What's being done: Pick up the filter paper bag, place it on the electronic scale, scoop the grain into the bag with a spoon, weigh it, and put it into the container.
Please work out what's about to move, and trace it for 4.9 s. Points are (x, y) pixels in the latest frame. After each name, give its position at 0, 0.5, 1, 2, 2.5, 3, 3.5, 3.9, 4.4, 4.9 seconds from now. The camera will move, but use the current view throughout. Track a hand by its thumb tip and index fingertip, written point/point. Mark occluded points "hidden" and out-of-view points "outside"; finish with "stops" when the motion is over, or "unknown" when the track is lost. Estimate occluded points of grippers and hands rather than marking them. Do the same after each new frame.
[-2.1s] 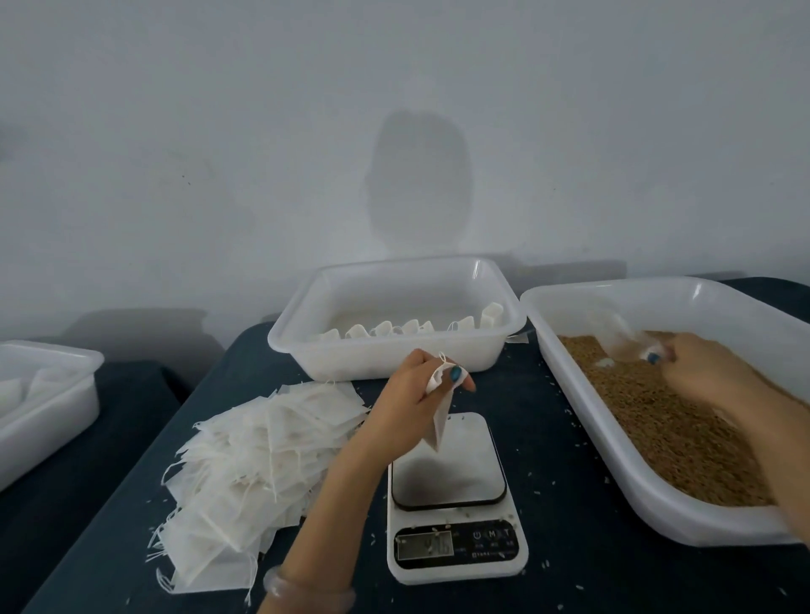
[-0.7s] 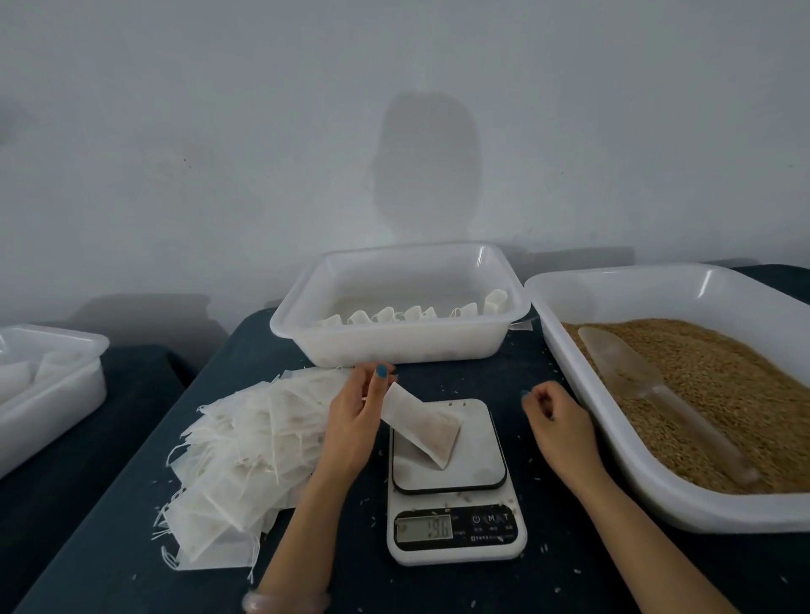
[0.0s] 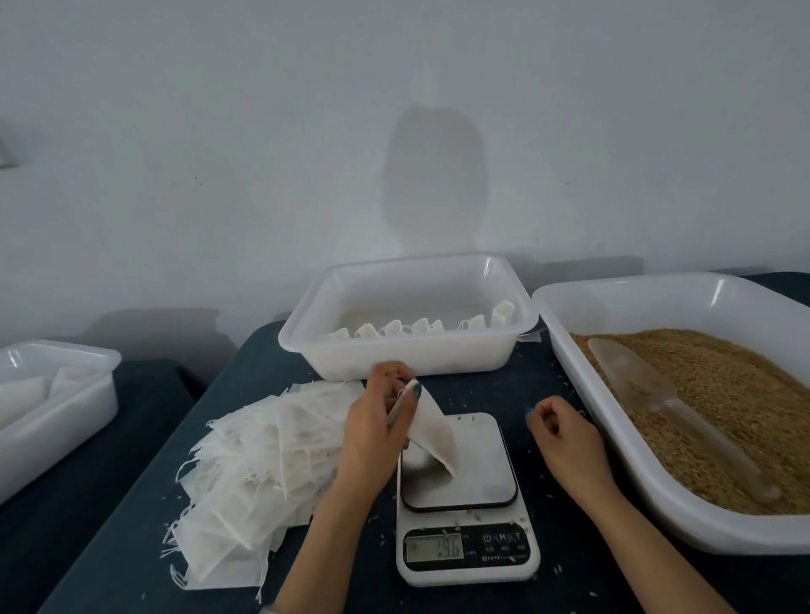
white filter paper bag: (429, 428) (365, 296) (358, 306) (343, 329) stops
white filter paper bag: hidden hidden (342, 398) (353, 391) (425, 404) (449, 451) (460, 449) (468, 425) (468, 433) (450, 421)
left hand: (416, 386)/(412, 377) (349, 291)/(360, 284) (342, 314)/(334, 320) (336, 366)/(340, 375) (434, 385)/(406, 398) (477, 428)/(432, 420) (492, 449)/(460, 398) (478, 447)/(480, 392) (471, 453)/(475, 404) (457, 439)/(445, 416)
right hand: (525, 410)/(531, 425) (523, 412)/(532, 429) (521, 412)/(532, 430) (519, 415)/(528, 430) (514, 408)/(523, 403) (476, 440)/(468, 419) (480, 435)/(477, 425) (493, 423)/(483, 414) (483, 434)/(485, 426) (535, 373)/(522, 363)

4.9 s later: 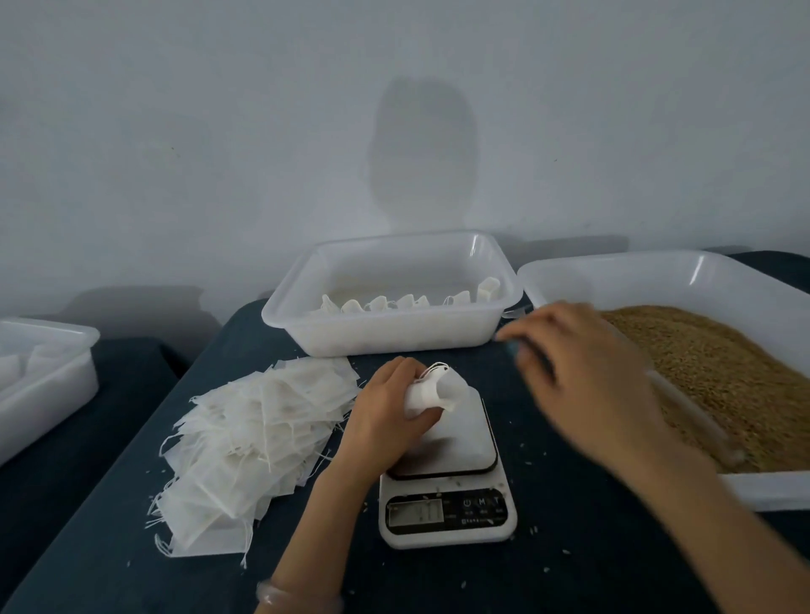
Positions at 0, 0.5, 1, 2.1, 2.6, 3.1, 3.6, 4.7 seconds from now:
clear plastic scoop: (677, 399) (628, 364) (644, 330) (683, 331) (631, 356) (639, 326) (516, 345) (496, 337)
white filter paper bag: (433, 392) (420, 385) (415, 387) (418, 385) (419, 388) (415, 383) (410, 385) (417, 402)
left hand: (440, 410)/(428, 387) (431, 397)/(411, 386) (427, 402)/(409, 387) (427, 401)/(416, 384) (430, 403)/(417, 386) (432, 395)/(421, 381) (427, 399)/(416, 384) (444, 411)/(443, 389)
right hand: (515, 343)/(503, 334) (641, 376)/(666, 390) (658, 336)/(672, 343) (723, 357)/(701, 330) (632, 370)/(633, 395) (664, 357)/(663, 379) (573, 363)/(545, 352) (541, 311)/(508, 306)

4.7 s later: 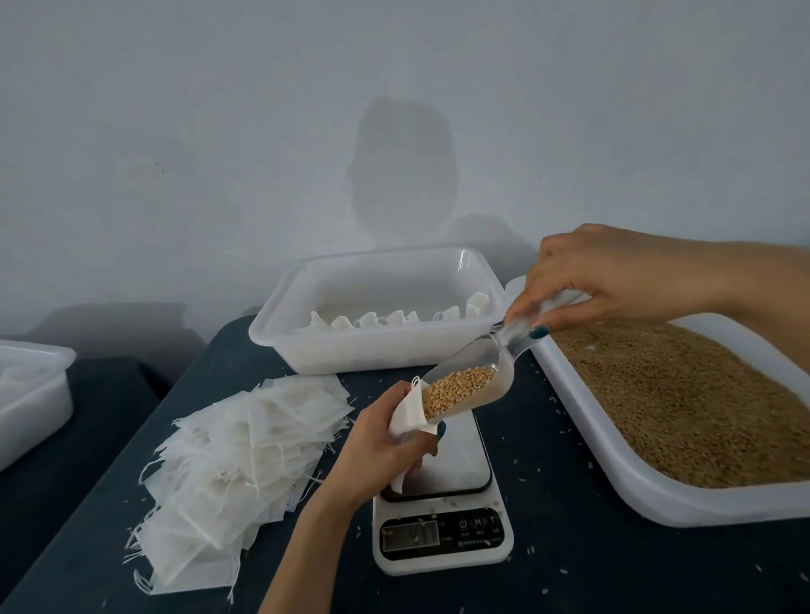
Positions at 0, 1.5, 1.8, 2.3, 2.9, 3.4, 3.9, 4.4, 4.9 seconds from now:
clear plastic scoop: (491, 356) (601, 313) (621, 371) (622, 378) stops
white filter paper bag: (410, 420) (410, 403) (440, 421) (414, 423) (412, 420) (410, 404) (337, 281) (344, 317) (344, 317)
left hand: (438, 430)/(437, 407) (419, 373)/(430, 380) (435, 392)/(446, 390) (385, 371)/(398, 367) (370, 373)/(381, 379) (398, 381)/(401, 362) (345, 298)/(352, 296) (303, 308)/(309, 318) (305, 392)/(292, 379)
right hand: (533, 329)/(500, 323) (634, 324)/(624, 321) (638, 391)/(643, 390) (460, 389)/(465, 391) (485, 400)/(493, 411) (484, 400)/(491, 410) (482, 403)/(490, 413) (480, 406)/(488, 416) (479, 409)/(487, 417)

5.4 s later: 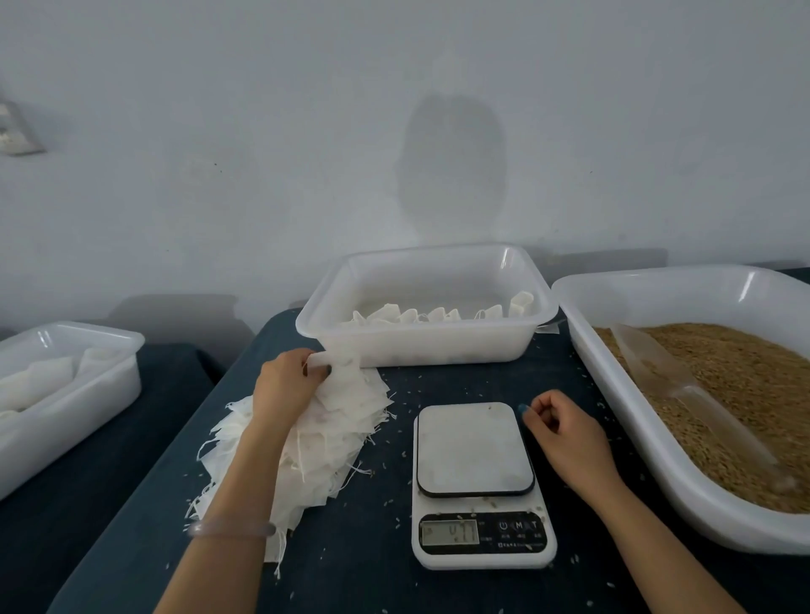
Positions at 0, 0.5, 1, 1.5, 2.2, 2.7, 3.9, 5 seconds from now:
clear plastic scoop: (680, 386) (680, 386) (680, 386) (680, 386) (680, 386) (675, 380) (648, 340) (543, 372)
white filter paper bag: (339, 376) (388, 379) (474, 411) (484, 419) (465, 414) (461, 406) (436, 395) (442, 396)
left hand: (321, 366)/(317, 375) (388, 357)/(374, 368) (466, 410)/(458, 403) (497, 443)/(497, 378) (472, 438)/(461, 405) (479, 426)/(453, 401) (453, 407)/(438, 400) (449, 416)/(450, 392)
right hand: (521, 411)/(529, 420) (519, 404)/(528, 413) (490, 424)/(494, 399) (503, 420)/(499, 414) (485, 427)/(486, 414) (703, 407)/(711, 413) (656, 342)/(680, 373) (590, 358)/(565, 345)

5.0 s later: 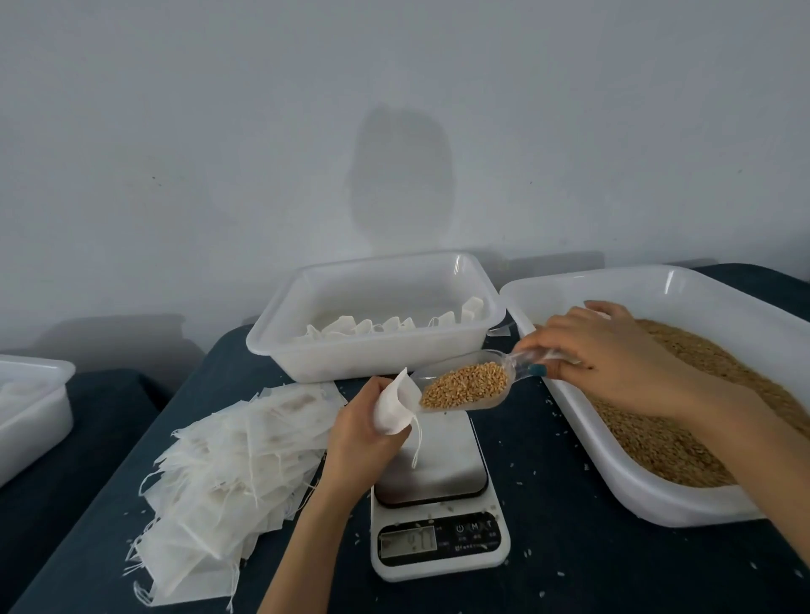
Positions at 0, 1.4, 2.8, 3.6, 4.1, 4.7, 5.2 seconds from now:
clear plastic scoop: (491, 375) (483, 356) (588, 354) (619, 384) stops
white filter paper bag: (396, 405) (411, 419) (409, 428) (410, 430) (398, 387) (396, 320) (396, 320)
left hand: (404, 425)/(404, 401) (435, 428)/(428, 401) (395, 387)/(397, 381) (380, 396)/(377, 384) (380, 369)/(404, 371) (390, 305)/(367, 343) (288, 350)/(293, 343)
right hand: (532, 359)/(509, 348) (527, 332)/(500, 323) (595, 352)/(604, 340) (492, 408)/(499, 414) (489, 408)/(496, 415) (487, 417)/(494, 422) (484, 417)/(493, 424)

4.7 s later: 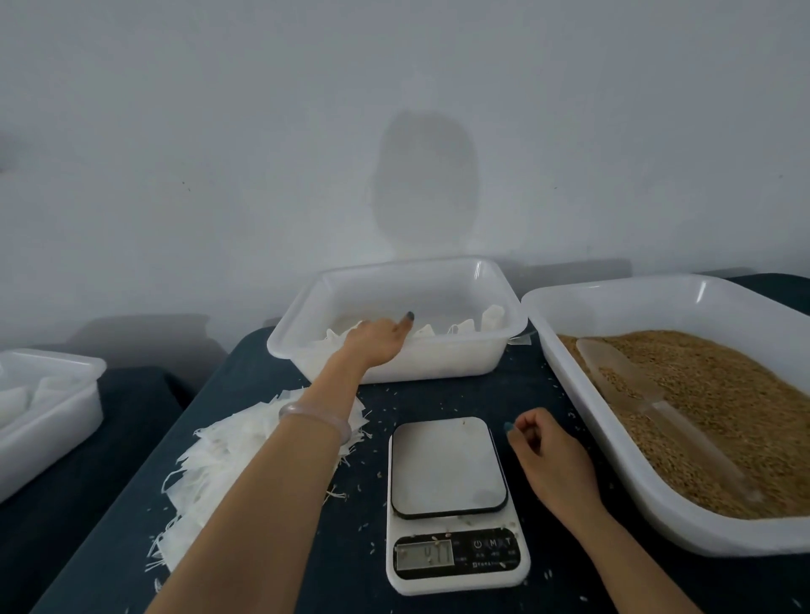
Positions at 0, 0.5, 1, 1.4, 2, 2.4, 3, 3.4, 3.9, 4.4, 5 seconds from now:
clear plastic scoop: (647, 400) (647, 400) (647, 400) (647, 400) (647, 400) (647, 400) (647, 400) (647, 400) (647, 400) (628, 381) (614, 360)
white filter paper bag: hidden (328, 408) (322, 398) (323, 397) (392, 403) (451, 433) (453, 433) (448, 431) (437, 428) (422, 418) (417, 420)
left hand: (409, 311)/(386, 349) (307, 354)/(313, 347) (309, 397)/(306, 387) (307, 380)/(309, 379) (395, 386)/(377, 384) (466, 433)/(430, 410) (479, 455)/(474, 392) (476, 455)/(460, 436) (466, 443)/(443, 424) (443, 429)/(424, 411) (435, 429)/(418, 418)
right hand: (506, 429)/(513, 434) (504, 428)/(513, 436) (504, 431)/(511, 436) (502, 430)/(511, 436) (500, 422)/(507, 426) (465, 441)/(458, 418) (464, 435)/(458, 428) (468, 452)/(455, 431) (479, 405)/(463, 383) (647, 400)/(663, 408) (652, 395)/(650, 359)

